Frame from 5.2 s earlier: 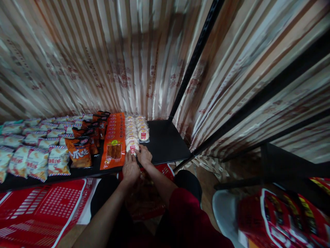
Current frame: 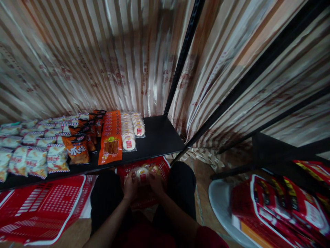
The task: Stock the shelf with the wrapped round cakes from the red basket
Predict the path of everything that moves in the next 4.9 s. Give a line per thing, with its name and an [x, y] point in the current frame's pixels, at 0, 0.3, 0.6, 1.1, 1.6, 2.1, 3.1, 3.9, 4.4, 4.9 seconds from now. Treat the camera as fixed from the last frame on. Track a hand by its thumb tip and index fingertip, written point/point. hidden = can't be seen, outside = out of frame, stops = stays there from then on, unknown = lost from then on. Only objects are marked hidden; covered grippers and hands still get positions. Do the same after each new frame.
wrapped round white cake with red label: [142, 175] [144, 172] [145, 168] [146, 159] [146, 151] [146, 146] [143, 136] stops
left hand: [136, 178]/[136, 173] [136, 174]/[137, 168] [138, 169]/[137, 165] [139, 162]/[140, 157] [140, 158]/[140, 151] [143, 158]/[145, 150] [147, 150]/[144, 143] [145, 149]/[143, 142] stops
right hand: [147, 175]/[146, 174] [150, 171]/[148, 169] [151, 168]/[150, 165] [152, 159]/[151, 156] [152, 151]/[151, 149] [152, 145]/[151, 144] [148, 137]/[147, 136] [146, 135]/[145, 134] [147, 134]/[147, 131] [145, 131]/[145, 128]

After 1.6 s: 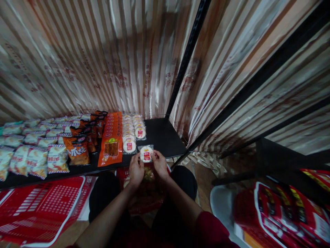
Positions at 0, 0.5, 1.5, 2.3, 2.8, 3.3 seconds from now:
wrapped round white cake with red label: [146, 154] [147, 148] [144, 139] stops
left hand: [140, 161]/[140, 154] [144, 161]/[145, 153] [147, 153]/[145, 146] [145, 152]/[144, 144] [145, 151]/[144, 142] [146, 151]/[145, 142]
right hand: [152, 154]/[151, 152] [152, 148]/[152, 147] [149, 139]/[148, 139] [147, 137]/[146, 136] [147, 136]/[148, 134] [146, 133]/[146, 130]

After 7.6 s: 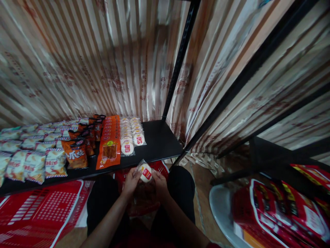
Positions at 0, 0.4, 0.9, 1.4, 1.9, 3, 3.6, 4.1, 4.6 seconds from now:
wrapped round white cake with red label: [146, 173] [142, 172] [145, 172] [146, 161] [143, 152] [140, 143] stops
left hand: [142, 169]/[141, 169] [140, 168]/[139, 167] [142, 167]/[139, 166] [138, 167]/[140, 164] [138, 160]/[139, 154] [138, 154]/[140, 148] [138, 155]/[140, 148] [139, 152]/[142, 144] [138, 153]/[141, 144]
right hand: [152, 170]/[148, 172] [148, 170]/[149, 168] [148, 167]/[148, 166] [150, 159]/[150, 158] [148, 153]/[147, 150] [145, 144]/[145, 143] [145, 145]/[145, 142] [145, 145]/[145, 142] [145, 146]/[146, 138]

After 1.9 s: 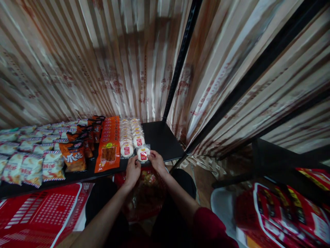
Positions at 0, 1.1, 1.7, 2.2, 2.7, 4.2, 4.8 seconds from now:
wrapped round white cake with red label: [143, 154] [140, 145] stops
left hand: [137, 162]/[139, 156] [138, 157]/[140, 150] [138, 158]/[140, 151] [139, 155]/[142, 146] stops
right hand: [148, 156]/[147, 153] [145, 146]/[145, 145] [145, 147]/[145, 143] [145, 147]/[145, 143] [145, 148]/[146, 140] stops

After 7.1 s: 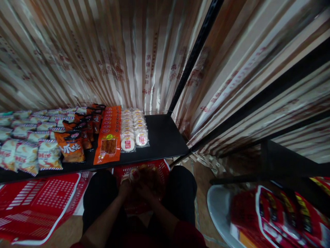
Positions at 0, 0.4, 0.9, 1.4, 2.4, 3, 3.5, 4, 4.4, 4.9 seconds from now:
wrapped round white cake with red label: hidden hidden hidden hidden [139, 181] [141, 176] [141, 168] [144, 157] [144, 150] [143, 146]
right hand: [136, 188]/[132, 184] [135, 174]/[133, 172] [137, 173]/[136, 172] [140, 176]/[138, 177] [144, 179]/[141, 179] [147, 177]/[145, 178] [147, 169]/[146, 168] [150, 158]/[149, 155] [150, 151]/[149, 149] [149, 147]/[149, 145]

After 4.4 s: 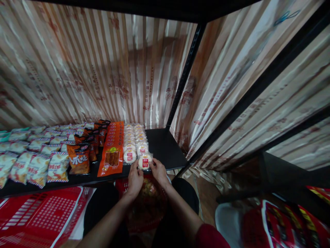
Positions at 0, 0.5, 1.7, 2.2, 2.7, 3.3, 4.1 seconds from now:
wrapped round white cake with red label: [145, 162] [144, 158] [143, 157] [143, 156] [141, 154] stops
left hand: [138, 170]/[139, 160] [139, 169]/[139, 159] [141, 168]/[146, 160] [141, 167]/[146, 160] stops
right hand: [151, 162]/[150, 161] [149, 159]/[149, 157] [148, 160]/[150, 155] [151, 160]/[152, 153] [145, 152]/[143, 146] stops

